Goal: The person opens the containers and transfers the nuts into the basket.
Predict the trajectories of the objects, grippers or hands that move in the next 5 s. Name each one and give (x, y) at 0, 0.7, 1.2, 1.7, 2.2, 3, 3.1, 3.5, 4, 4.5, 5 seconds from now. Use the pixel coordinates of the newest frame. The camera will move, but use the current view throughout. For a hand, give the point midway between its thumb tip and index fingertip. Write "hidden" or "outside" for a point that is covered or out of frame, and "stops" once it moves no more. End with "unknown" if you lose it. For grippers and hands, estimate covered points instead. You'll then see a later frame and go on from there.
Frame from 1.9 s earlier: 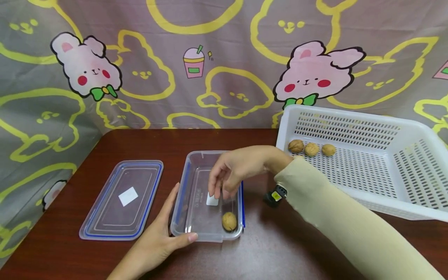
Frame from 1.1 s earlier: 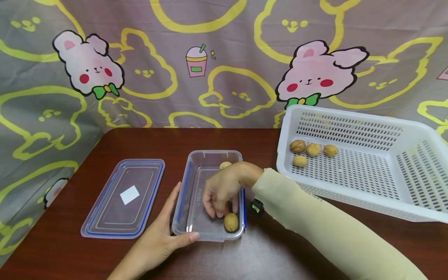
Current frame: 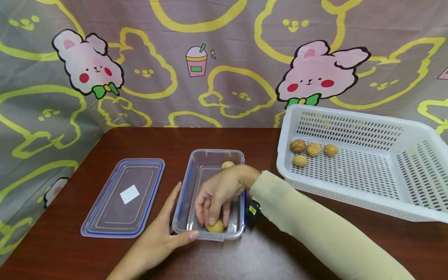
golden tan walnut: (215, 226) (210, 216) (219, 196) (247, 168) (284, 147) (323, 143) (324, 145) (322, 149) (320, 158) (319, 163) (318, 165)
right hand: (208, 226) (206, 220) (215, 198) (243, 168) (281, 145) (321, 140) (322, 142) (319, 148) (317, 156) (317, 164) (316, 165)

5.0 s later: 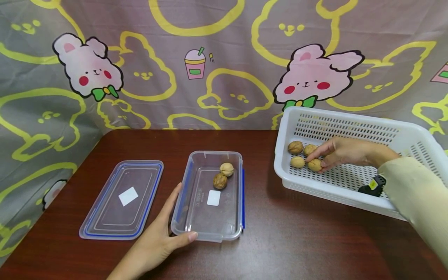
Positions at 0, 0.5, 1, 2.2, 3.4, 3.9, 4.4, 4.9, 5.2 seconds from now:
dark brown walnut: (220, 181) (220, 181) (220, 181) (220, 181) (220, 181) (220, 181) (209, 184) (202, 185) (198, 184)
right hand: (313, 165) (313, 163) (317, 158) (299, 126) (218, 160) (208, 167) (202, 176) (197, 181) (196, 181)

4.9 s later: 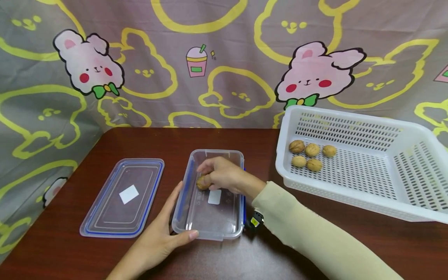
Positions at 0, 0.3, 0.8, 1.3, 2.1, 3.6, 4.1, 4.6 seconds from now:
dark brown walnut: (203, 183) (199, 182) (197, 181) (196, 181) (219, 164) (334, 125) (331, 150) (333, 160)
right hand: (198, 179) (197, 179) (195, 181) (193, 181) (215, 163) (333, 123) (332, 147) (331, 158)

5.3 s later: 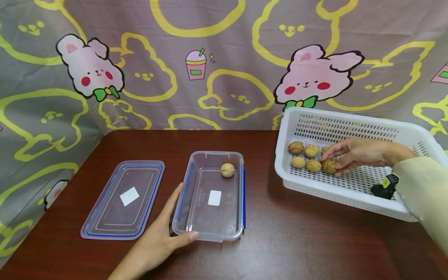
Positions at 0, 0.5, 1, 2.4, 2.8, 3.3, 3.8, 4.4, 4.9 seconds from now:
pale cream walnut: (227, 170) (227, 170) (227, 170) (227, 170) (227, 170) (227, 170) (218, 176) (209, 176) (205, 173)
right hand: (328, 163) (330, 159) (331, 151) (246, 142) (222, 151) (209, 160) (208, 170) (205, 178) (203, 177)

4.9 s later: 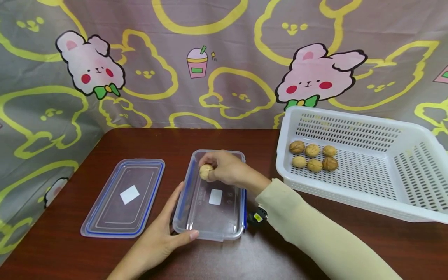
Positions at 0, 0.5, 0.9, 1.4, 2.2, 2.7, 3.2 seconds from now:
pale cream walnut: (206, 172) (209, 164) (228, 157) (283, 133) (339, 124) (346, 135) hidden
right hand: (204, 176) (205, 165) (224, 157) (278, 134) (338, 121) (343, 132) unknown

